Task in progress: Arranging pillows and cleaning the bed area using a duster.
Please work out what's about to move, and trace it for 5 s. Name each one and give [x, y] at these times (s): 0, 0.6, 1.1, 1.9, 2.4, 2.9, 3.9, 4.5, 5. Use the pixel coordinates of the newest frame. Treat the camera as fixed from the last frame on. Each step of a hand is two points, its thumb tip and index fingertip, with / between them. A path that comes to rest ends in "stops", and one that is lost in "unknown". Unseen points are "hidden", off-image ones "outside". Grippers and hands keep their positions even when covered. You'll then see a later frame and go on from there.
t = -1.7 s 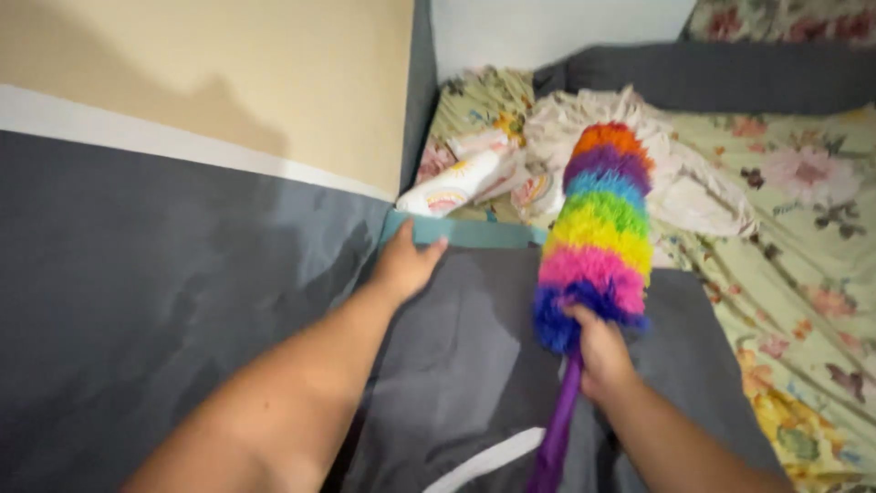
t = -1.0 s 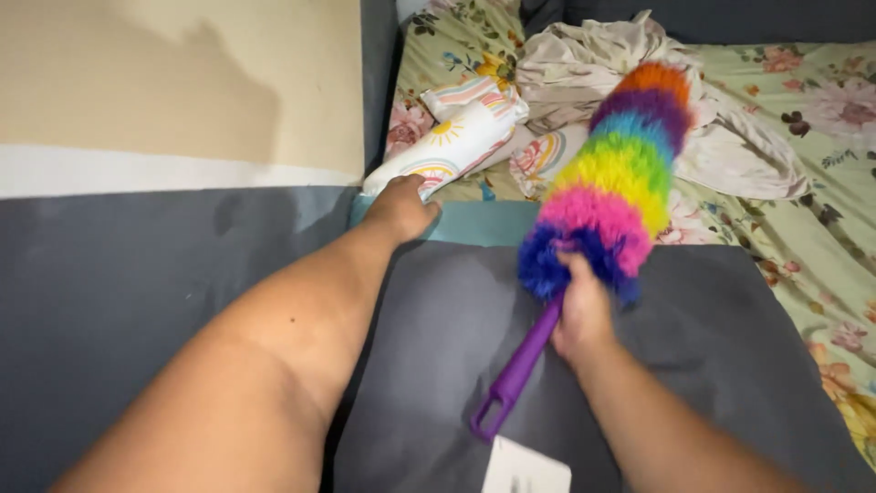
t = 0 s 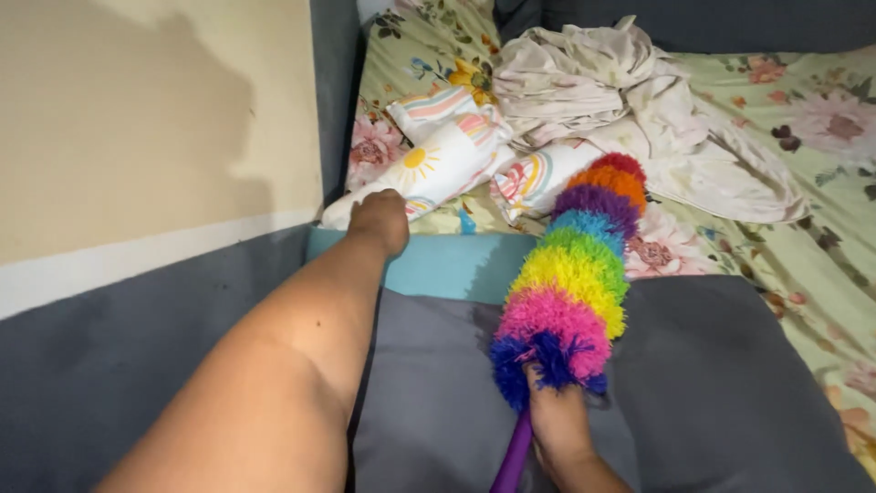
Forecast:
rainbow feather duster: [563, 299] [602, 294] outside outside hidden hidden hidden hidden hidden
small white bolster with sun and rainbow print: [424, 167] [482, 233] outside hidden hidden hidden hidden hidden hidden
left hand: [394, 218]/[399, 205] [440, 219]/[453, 217] outside unknown
right hand: [533, 365]/[539, 347] [554, 361]/[554, 345] outside outside unknown

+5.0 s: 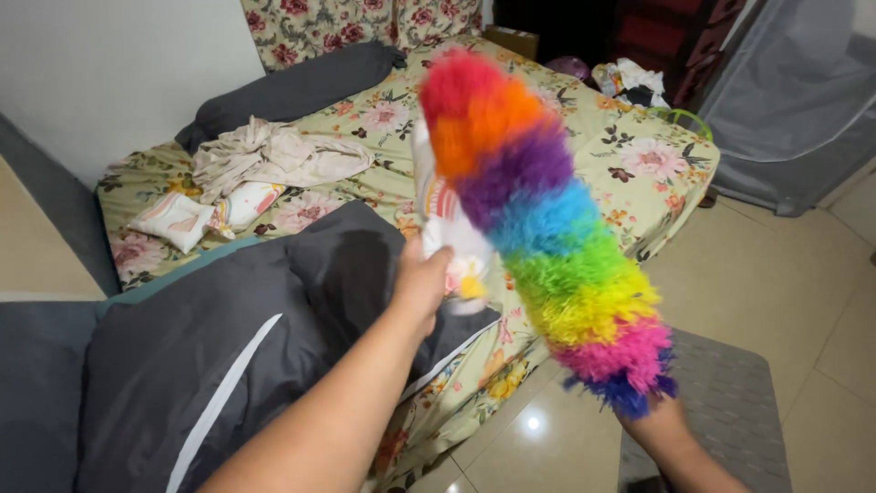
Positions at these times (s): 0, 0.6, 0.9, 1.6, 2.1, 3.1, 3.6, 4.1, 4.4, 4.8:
rainbow feather duster: [568, 267] [545, 311] [624, 294] [560, 295] [448, 281] hidden hidden [302, 169] [284, 168] [248, 169]
small white bolster with sun and rainbow print: [445, 219] [420, 257] [434, 237] [383, 270] [327, 268] [284, 232] stops
left hand: [450, 251]/[448, 234] [408, 300]/[410, 268] [406, 302]/[409, 267] [340, 286]/[329, 276] [277, 282]/[288, 284] [260, 246]/[269, 255] [161, 225]/[174, 227] [150, 226]/[161, 235] [135, 216]/[147, 229] [113, 202]/[123, 214]
right hand: [614, 380]/[613, 358] [606, 410]/[601, 392] [633, 391]/[636, 396] [558, 425]/[562, 439] [461, 347]/[464, 364] unknown

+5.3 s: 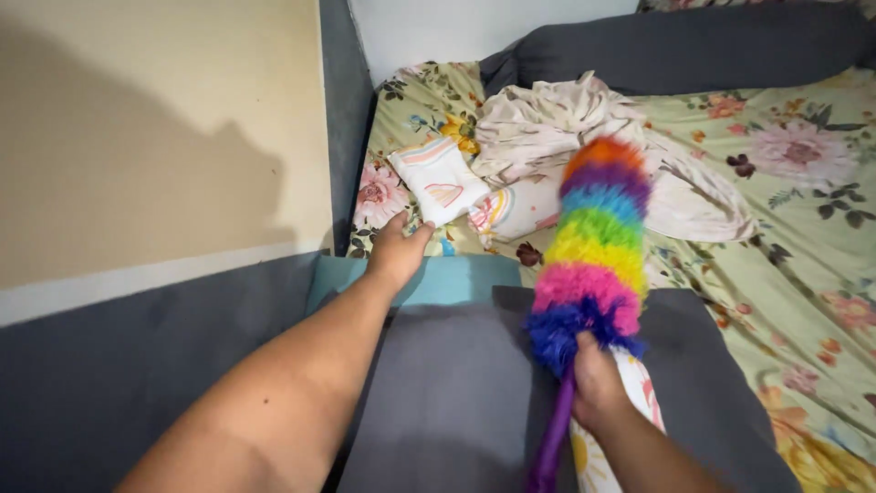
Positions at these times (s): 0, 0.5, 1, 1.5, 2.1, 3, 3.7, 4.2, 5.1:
rainbow feather duster: [594, 267] [569, 282] [567, 294] [563, 298] [577, 305] outside hidden outside outside
small white pillow with sun and rainbow print: [438, 179] [438, 179] [438, 179] [440, 180] [486, 259] outside outside outside outside
left hand: [429, 225]/[403, 213] [453, 224]/[436, 209] [446, 232]/[441, 219] [443, 214]/[438, 220] [438, 270]/[439, 255] outside outside outside outside
right hand: [578, 330]/[560, 320] [563, 338]/[545, 338] [563, 369]/[545, 372] [559, 377]/[544, 380] [562, 372]/[545, 364] outside unknown

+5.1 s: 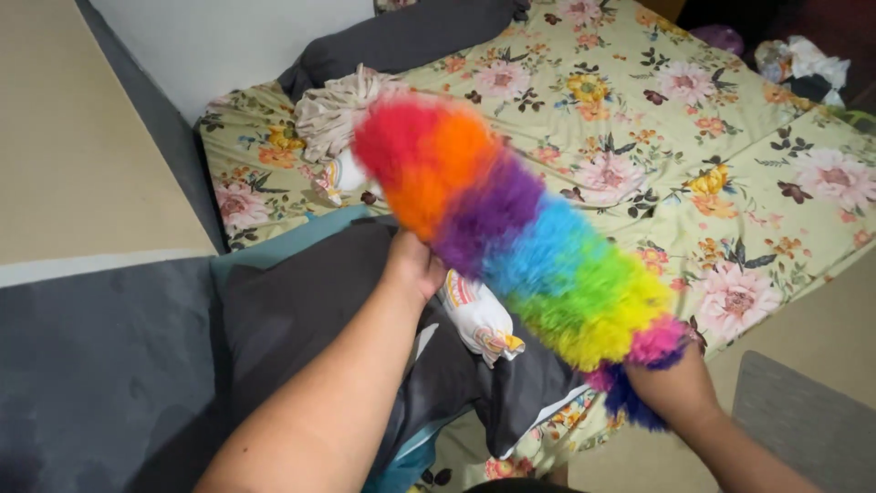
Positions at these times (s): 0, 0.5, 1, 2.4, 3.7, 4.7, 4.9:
rainbow feather duster: [568, 288] [595, 288] [605, 308] [552, 264] [599, 277] [587, 289] [607, 313]
small white pillow with sun and rainbow print: [435, 217] [442, 238] [423, 295] [411, 245] [425, 240] [435, 225] [450, 216]
left hand: [439, 213]/[442, 195] [440, 234]/[441, 219] [405, 357]/[412, 314] [407, 250]/[395, 223] [415, 252]/[402, 222] [432, 232]/[417, 197] [440, 245]/[437, 210]
right hand: [623, 344]/[612, 327] [628, 352]/[648, 347] [632, 373]/[651, 366] [582, 314]/[608, 320] [617, 337]/[623, 314] [596, 334]/[587, 313] [610, 352]/[612, 336]

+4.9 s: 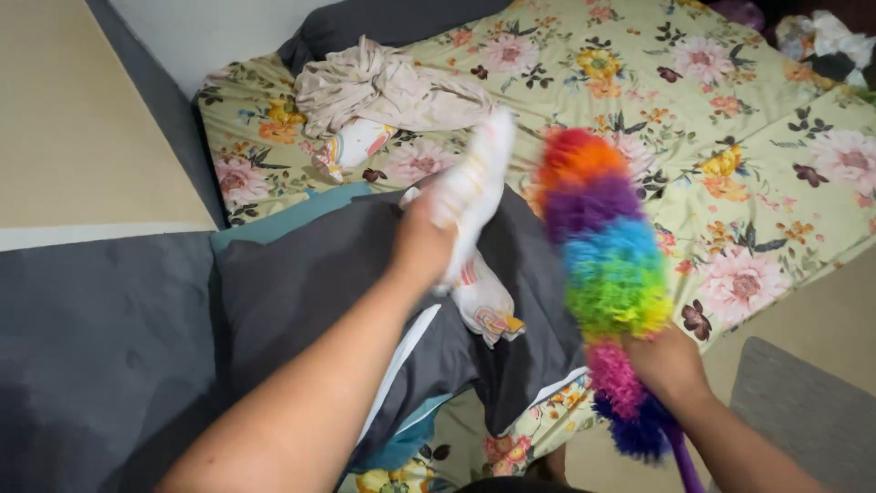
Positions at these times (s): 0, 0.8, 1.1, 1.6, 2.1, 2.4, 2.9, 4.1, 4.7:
rainbow feather duster: [619, 294] [624, 308] [590, 288] [587, 249] [560, 251] [556, 242] [538, 232] [480, 161] [417, 141]
small white bolster with sun and rainbow print: [476, 288] [476, 288] [476, 288] [476, 288] [476, 288] [420, 249] [399, 228] [432, 265] [432, 265]
small white pillow with sun and rainbow print: [468, 192] [398, 223] [428, 231] [463, 210] [448, 199] stops
left hand: [455, 222]/[453, 186] [384, 257]/[366, 235] [429, 250]/[417, 228] [486, 267]/[477, 276] [436, 275]/[419, 283] [420, 259]/[413, 264] [411, 228]/[397, 222] [346, 181]/[320, 190] [313, 150]/[290, 156]
right hand: [621, 333]/[624, 318] [625, 343]/[638, 349] [599, 320]/[593, 311] [597, 274]/[591, 272] [570, 270]/[563, 272] [567, 265]/[560, 267] [554, 247]/[544, 250] [496, 180]/[486, 183] [425, 161]/[417, 167]

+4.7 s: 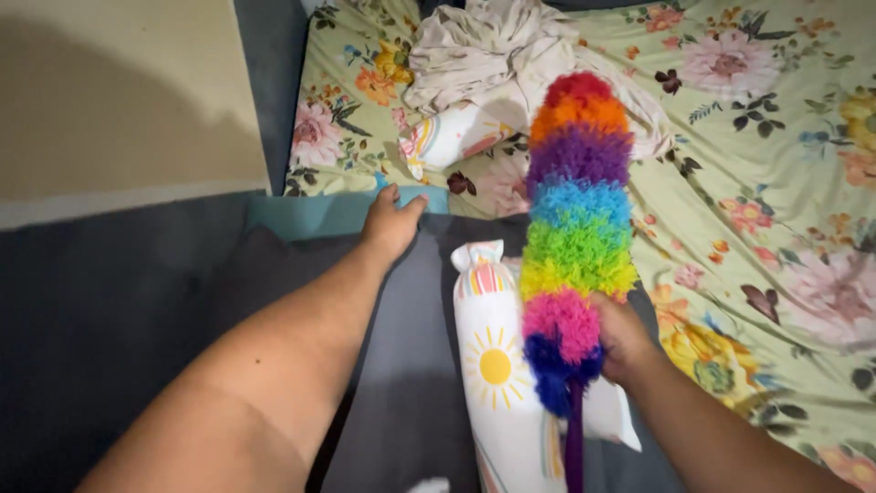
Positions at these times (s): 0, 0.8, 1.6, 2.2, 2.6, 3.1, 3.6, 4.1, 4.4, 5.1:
rainbow feather duster: [576, 253] [551, 297] [558, 287] [813, 406] outside hidden outside hidden hidden hidden
small white bolster with sun and rainbow print: [458, 136] [457, 130] [429, 204] [497, 291] [640, 475] outside hidden outside hidden hidden
left hand: [422, 197]/[391, 184] [424, 165]/[422, 156] [358, 211]/[392, 204] unknown
right hand: [573, 294]/[557, 293] [565, 332]/[561, 332] [561, 330]/[543, 329] outside/[688, 485] outside outside unknown

